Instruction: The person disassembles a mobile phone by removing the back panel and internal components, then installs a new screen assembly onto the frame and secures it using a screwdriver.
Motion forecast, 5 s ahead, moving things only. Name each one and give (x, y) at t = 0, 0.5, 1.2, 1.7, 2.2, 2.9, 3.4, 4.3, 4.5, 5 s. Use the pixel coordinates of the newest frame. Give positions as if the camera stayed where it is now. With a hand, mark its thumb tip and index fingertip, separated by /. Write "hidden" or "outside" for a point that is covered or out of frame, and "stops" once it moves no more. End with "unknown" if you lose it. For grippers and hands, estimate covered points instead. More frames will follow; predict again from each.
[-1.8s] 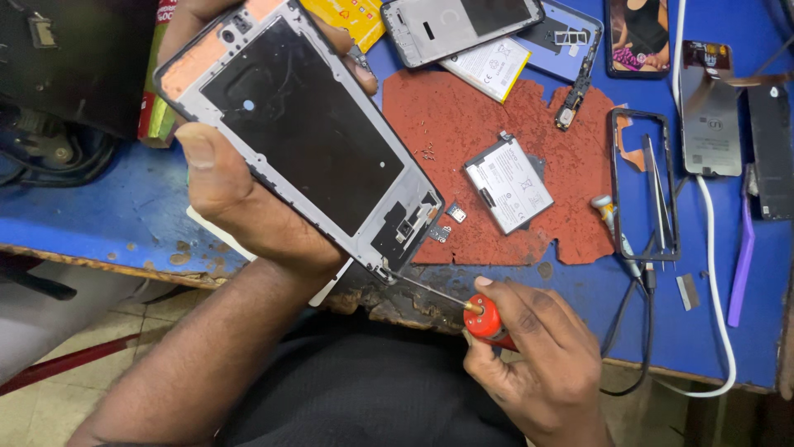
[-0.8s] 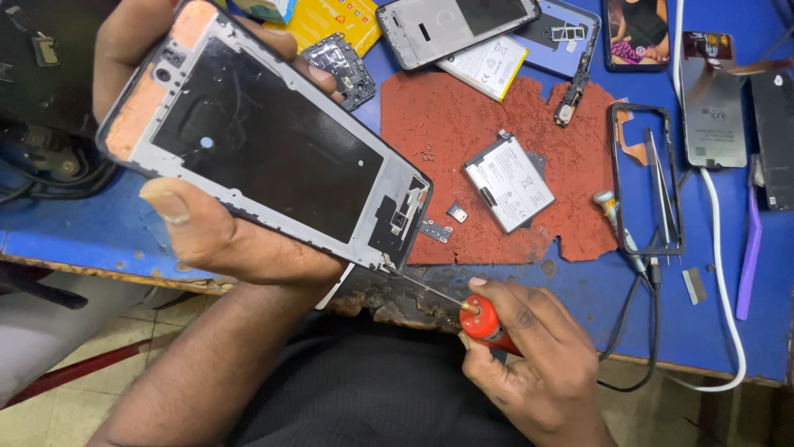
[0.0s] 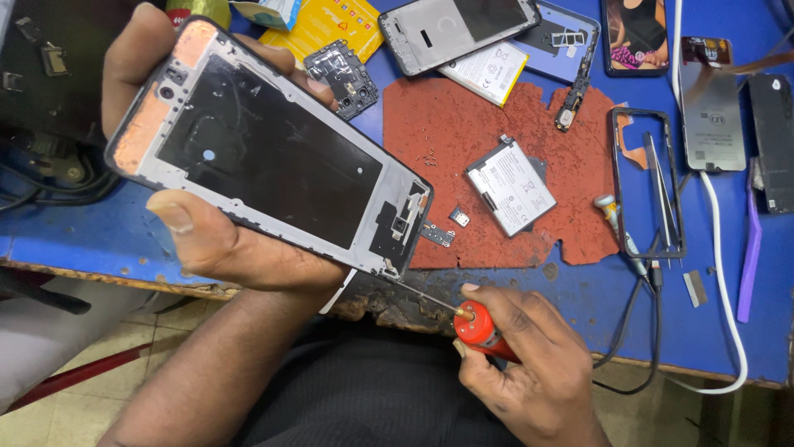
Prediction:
grey phone mid-frame: (273, 153) (284, 163) (306, 170) (315, 177) (329, 182) (350, 188) (374, 193) (378, 200) (379, 203) (399, 204)
red rotary glue remover tool: (479, 329) (474, 328) (467, 323) (462, 321) (461, 315) (460, 309) (466, 307) (464, 307) (462, 307) (469, 312)
left hand: (143, 220)/(186, 47) (176, 233)/(197, 58) (204, 241)/(221, 78) (224, 233)/(234, 76) (249, 238)/(252, 85) (299, 253)/(283, 96) (339, 265)/(300, 104) (355, 276)/(311, 113) (360, 279)/(316, 117) (394, 283)/(332, 134)
right hand: (469, 340)/(476, 288) (465, 340)/(471, 287) (456, 336)/(462, 282) (450, 333)/(457, 278) (448, 329)/(456, 272) (449, 324)/(458, 267) (454, 319)/(466, 260) (452, 321)/(461, 262) (450, 321)/(460, 263) (452, 323)/(468, 263)

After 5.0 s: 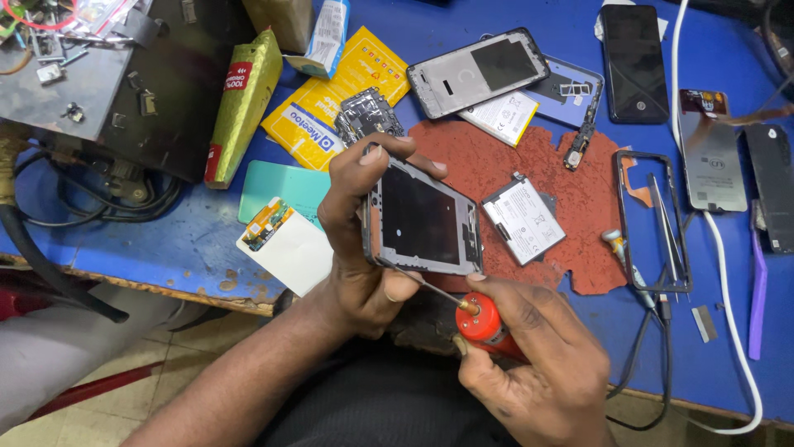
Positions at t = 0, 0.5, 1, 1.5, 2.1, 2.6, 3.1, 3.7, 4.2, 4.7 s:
grey phone mid-frame: (422, 219) (445, 196) (456, 170) (445, 165) (444, 164) (441, 163) (479, 214) (489, 224) (481, 198) (466, 156)
red rotary glue remover tool: (483, 323) (518, 327) (511, 338) (511, 339) (506, 343) (507, 336) (525, 333) (523, 338) (517, 344) (508, 366)
left hand: (417, 287)/(368, 160) (464, 278)/(364, 139) (475, 256)/(386, 172) (472, 254)/(375, 197) (467, 253)/(378, 200) (464, 254)/(374, 201) (472, 290)/(432, 174) (475, 304)/(451, 178) (478, 281)/(428, 180) (475, 252)/(383, 153)
right hand: (467, 334)/(482, 277) (501, 331)/(520, 282) (497, 346)/(512, 295) (493, 345)/(511, 294) (490, 353)/(503, 301) (492, 347)/(505, 291) (514, 339)/(527, 294) (518, 346)/(524, 297) (503, 354)/(513, 301) (486, 384)/(495, 328)

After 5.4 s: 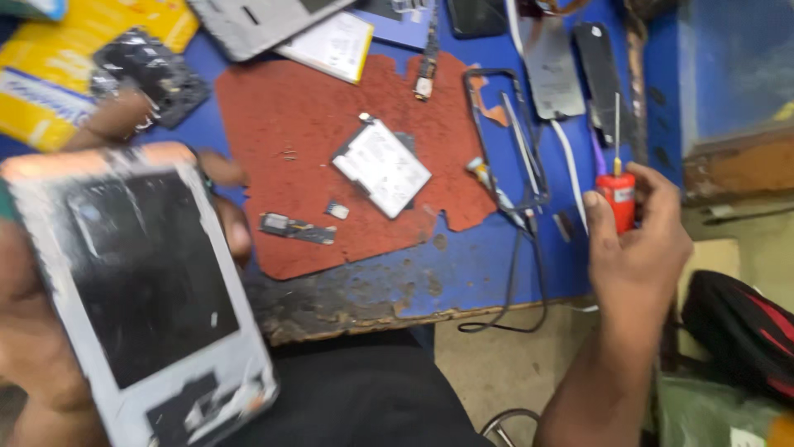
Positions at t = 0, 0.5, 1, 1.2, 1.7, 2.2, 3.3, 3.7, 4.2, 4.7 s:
grey phone mid-frame: (139, 292) (197, 287) (212, 310) (247, 312) (421, 193) (374, 142) (390, 220) (386, 227) (366, 237) (353, 231)
red rotary glue remover tool: (615, 201) (603, 183) (569, 200) stops
narrow black speaker module: (296, 228) (296, 228) (296, 228) (296, 228) (278, 241) (280, 244) (161, 194) (145, 182) (126, 190) (126, 190)
silver phone battery with black edges: (381, 168) (381, 168) (381, 168) (381, 168) (381, 168) (381, 168) (428, 145) (420, 140) stops
left hand: (17, 231)/(144, 127) (169, 228)/(230, 168) (126, 264)/(231, 175) (165, 326)/(209, 188) (264, 266)/(257, 214) (244, 263)/(251, 236) (146, 225)/(138, 217) (128, 233)/(127, 210) (53, 195)/(49, 172) (80, 171)/(75, 155)
right hand: (591, 194)/(630, 172) (576, 187)/(616, 151) (542, 213)/(560, 195) (383, 333)/(401, 251) (417, 279)/(405, 184) (378, 217)/(396, 142) (411, 267)/(419, 200) (411, 270)/(415, 209) (398, 271)/(412, 194) (391, 246)/(399, 185)

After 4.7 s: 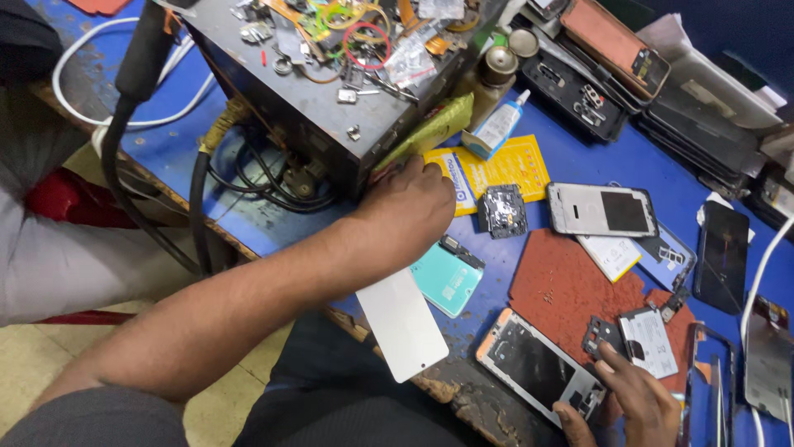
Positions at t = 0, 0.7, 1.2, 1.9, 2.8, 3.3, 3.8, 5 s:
gold LCD box with red labels: (422, 137) (414, 156) (411, 155) (436, 194) stops
white-backed screen assembly: (397, 313) (397, 313) (397, 313) (397, 313) (375, 279) (399, 275) (392, 279) (392, 279)
teal phone back panel: (440, 276) (440, 276) (440, 276) (440, 276) (440, 276) (464, 261) (438, 255) (438, 255)
thin metal scalpel blade: (455, 228) (452, 228) (447, 230) (551, 405) (573, 412) (580, 414) (573, 424) (562, 401)
metal tweezers: (718, 404) (718, 404) (718, 404) (718, 404) (718, 404) (718, 404) (718, 404) (567, 393)
left hand: (430, 215)/(432, 205) (435, 220)/(432, 212) (429, 221)/(421, 212) (525, 415)/(549, 401) (382, 370)/(423, 348) (463, 368)/(487, 343) (554, 410)/(567, 414) (563, 409)/(558, 408)
right hand: (560, 403)/(607, 367) (575, 415)/(625, 398) (573, 418)/(623, 401) outside/(586, 411) (589, 433)/(609, 437) (585, 433)/(612, 433) outside (566, 422)/(573, 384)

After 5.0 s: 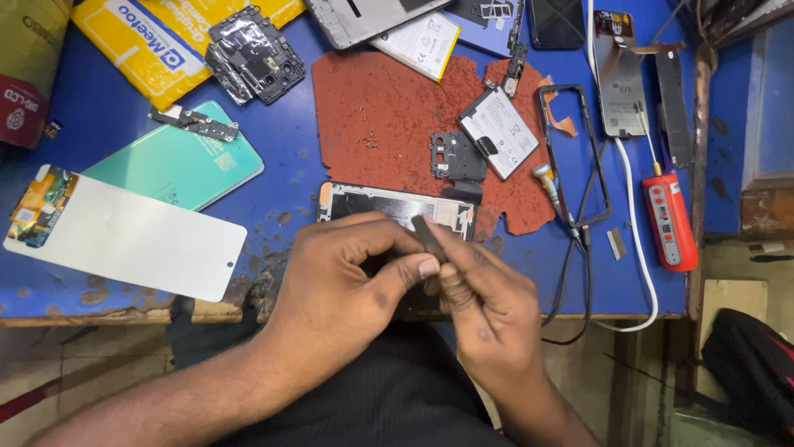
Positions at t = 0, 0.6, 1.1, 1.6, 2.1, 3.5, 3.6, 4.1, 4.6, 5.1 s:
grey phone mid-frame: (395, 206) (395, 206) (395, 206) (395, 206) (396, 236) (401, 232) (401, 232) (404, 234) stops
thin metal scalpel blade: (428, 248) hidden hidden (420, 310) (494, 254) (380, 203) (379, 203) (378, 209) (381, 205) (376, 215)
metal tweezers: (428, 238) (498, 291) (632, 212) (623, 216) stops
left hand: (426, 261)/(422, 262) (484, 312)/(472, 299) (445, 311)/(438, 304) (419, 306)/(403, 296) (335, 287)/(332, 174) (370, 273)/(351, 151) (369, 272)/(350, 153) (369, 273)/(353, 161) stops
right hand: (439, 268)/(435, 223) (500, 307)/(484, 325) (638, 231)/(646, 210) (442, 304)/(457, 277) (495, 260)/(503, 248) (392, 210)/(395, 198) (392, 209)/(393, 198) (392, 215)/(393, 204) (392, 210)/(393, 199) (389, 218)/(389, 203)

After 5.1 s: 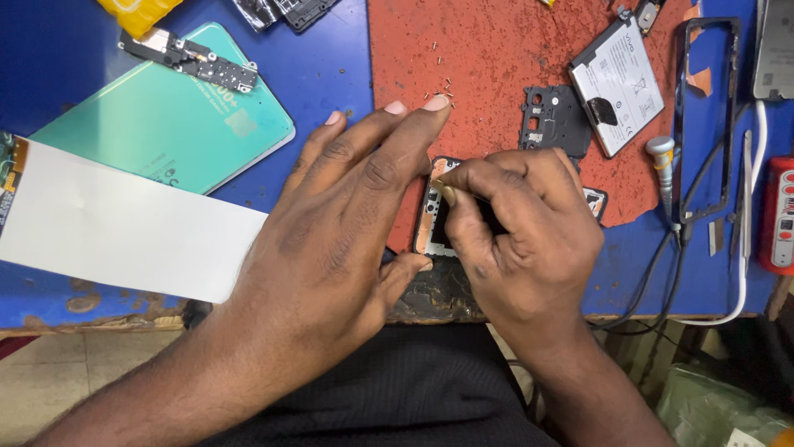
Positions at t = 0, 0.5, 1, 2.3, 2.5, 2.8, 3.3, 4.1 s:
grey phone mid-frame: (481, 217) (483, 219) (496, 200) (502, 206) (501, 204) (503, 205) (490, 223) (384, 294)
thin metal scalpel blade: (439, 183) (435, 193) (426, 212) (415, 244) (414, 241) (416, 255) (522, 225) (405, 177)
left hand: (424, 265)/(432, 119) (419, 264)/(432, 119) (420, 266)/(438, 121) (420, 269)/(441, 137) (415, 266)/(444, 138) (408, 261)/(446, 131) (423, 275)/(463, 133) (336, 150)/(460, 110)
right hand: (456, 187)/(460, 168) (451, 196)/(457, 179) (445, 219)/(448, 201) (434, 245)/(440, 232) (433, 242)/(438, 230) (430, 254)/(430, 235) (527, 227)/(539, 215) (426, 187)/(447, 164)

